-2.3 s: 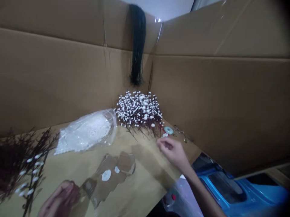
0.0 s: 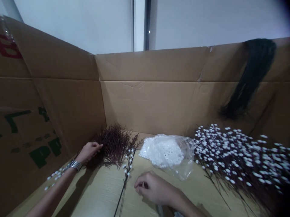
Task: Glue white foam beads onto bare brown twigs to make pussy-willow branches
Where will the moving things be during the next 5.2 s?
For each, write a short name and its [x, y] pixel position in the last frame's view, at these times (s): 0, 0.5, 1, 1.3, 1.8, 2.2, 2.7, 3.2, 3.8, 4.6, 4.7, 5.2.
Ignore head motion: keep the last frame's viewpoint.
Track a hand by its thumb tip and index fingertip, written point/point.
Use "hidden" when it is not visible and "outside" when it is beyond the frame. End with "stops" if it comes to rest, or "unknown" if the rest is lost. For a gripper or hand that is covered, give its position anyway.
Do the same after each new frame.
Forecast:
bare brown twig: hidden [124, 123] [182, 161] [173, 159] [159, 155] [162, 160] [178, 182] [177, 181] [169, 169] [172, 175] [172, 176] [175, 176]
small cardboard glue scraper: outside outside outside outside outside outside outside outside [209, 205] [192, 208] [192, 211] outside
left hand: [106, 143]/[99, 151] [123, 144]/[123, 146] [177, 193]/[177, 192] [167, 187]/[168, 185] [153, 176]/[155, 187] [153, 184]/[157, 191] [163, 202]/outside [163, 200]/outside [161, 196]/[163, 212] [160, 200]/[163, 214] [160, 200]/[163, 214] [163, 199]/[162, 214]
right hand: [139, 190]/[133, 192] [150, 173]/[145, 172] [186, 162]/[182, 162] [176, 172]/[170, 166] [178, 155]/[174, 152] [189, 175]/[186, 174] outside/[205, 204] [220, 215]/[219, 209] [203, 200]/[211, 215] [187, 213]/[181, 203] [186, 216]/[181, 204] outside/[190, 211]

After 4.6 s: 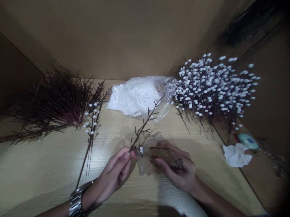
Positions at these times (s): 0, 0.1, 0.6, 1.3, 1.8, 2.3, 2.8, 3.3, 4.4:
bare brown twig: [145, 125] [145, 125] [148, 125] [150, 130] [151, 126] stops
small cardboard glue scraper: [164, 155] [163, 157] [170, 161] [165, 159] stops
right hand: [157, 160]/[153, 157] [156, 162]/[152, 158] [162, 162]/[162, 162] [160, 161]/[163, 167] [161, 159]/[166, 167] [159, 160]/[164, 167] [159, 159]/[162, 165] stops

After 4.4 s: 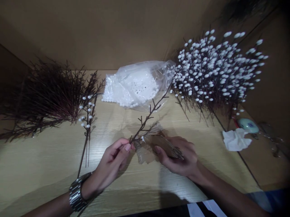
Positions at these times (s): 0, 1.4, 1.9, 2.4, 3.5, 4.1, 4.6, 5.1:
bare brown twig: [149, 116] [153, 121] stops
small cardboard glue scraper: [163, 145] [166, 146] [169, 146] [170, 146] [167, 143] stops
right hand: [158, 148]/[159, 151] [160, 147]/[161, 152] [161, 147]/[162, 151] [161, 147]/[161, 146] [160, 146]/[166, 155] [159, 147]/[169, 158] [161, 146]/[171, 158] [160, 146]/[161, 149]

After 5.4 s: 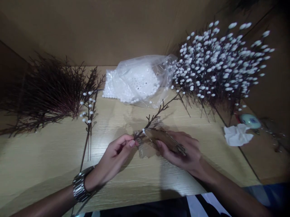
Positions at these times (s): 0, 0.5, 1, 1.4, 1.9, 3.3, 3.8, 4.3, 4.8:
bare brown twig: [155, 117] [155, 117] [155, 117] [152, 116] [152, 115] [159, 126] [159, 126] [157, 128] [157, 129]
small cardboard glue scraper: [165, 140] [167, 139] [171, 138] [178, 136] [181, 134] [181, 126] [182, 125] [180, 129] [179, 132]
left hand: [134, 141]/[136, 147] [133, 142]/[136, 148] [134, 141]/[136, 147] [133, 140]/[137, 147] [133, 140]/[135, 146] [137, 144]/[139, 150] stops
right hand: [159, 142]/[158, 140] [160, 141]/[160, 140] [162, 140]/[167, 145] [169, 136]/[179, 148] [171, 133]/[184, 149] [170, 129]/[183, 144] [173, 128]/[184, 143] [169, 132]/[177, 142] [170, 134]/[171, 138]

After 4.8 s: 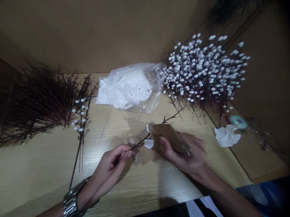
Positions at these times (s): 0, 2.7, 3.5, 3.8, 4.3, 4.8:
bare brown twig: [150, 134] [142, 122] [153, 127] stops
small cardboard glue scraper: [169, 137] [169, 133] [163, 139] [169, 139] [168, 139] [172, 137]
left hand: [131, 151]/[133, 157] [125, 147]/[128, 156] [129, 152]/[134, 155] stops
right hand: [161, 140]/[161, 143] [157, 135]/[155, 135] [155, 144]/[151, 132] [157, 142]/[155, 132] [157, 142]/[153, 139] [159, 140]/[155, 136]

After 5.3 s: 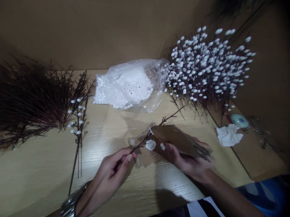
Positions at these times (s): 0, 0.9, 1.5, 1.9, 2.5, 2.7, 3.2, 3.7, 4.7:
bare brown twig: [155, 130] [150, 125] [153, 126] [153, 126] [152, 125] [152, 125] [141, 121] [141, 123] [143, 123]
small cardboard glue scraper: [180, 140] [168, 165] [168, 161] [167, 160] [169, 160] [171, 159] [192, 140] [178, 127] [172, 125]
left hand: [131, 156]/[136, 158] [127, 154]/[133, 155] [126, 155]/[133, 151] [127, 154]/[135, 151] [127, 154]/[133, 151] [127, 154]/[133, 151] [124, 150]/[131, 151] stops
right hand: [165, 142]/[161, 139] [175, 143]/[165, 132] [172, 150]/[162, 138] [170, 151]/[160, 138] [171, 152]/[160, 139] [172, 151]/[160, 138] [175, 144]/[170, 135] [165, 138]/[162, 134] [162, 137]/[160, 140]

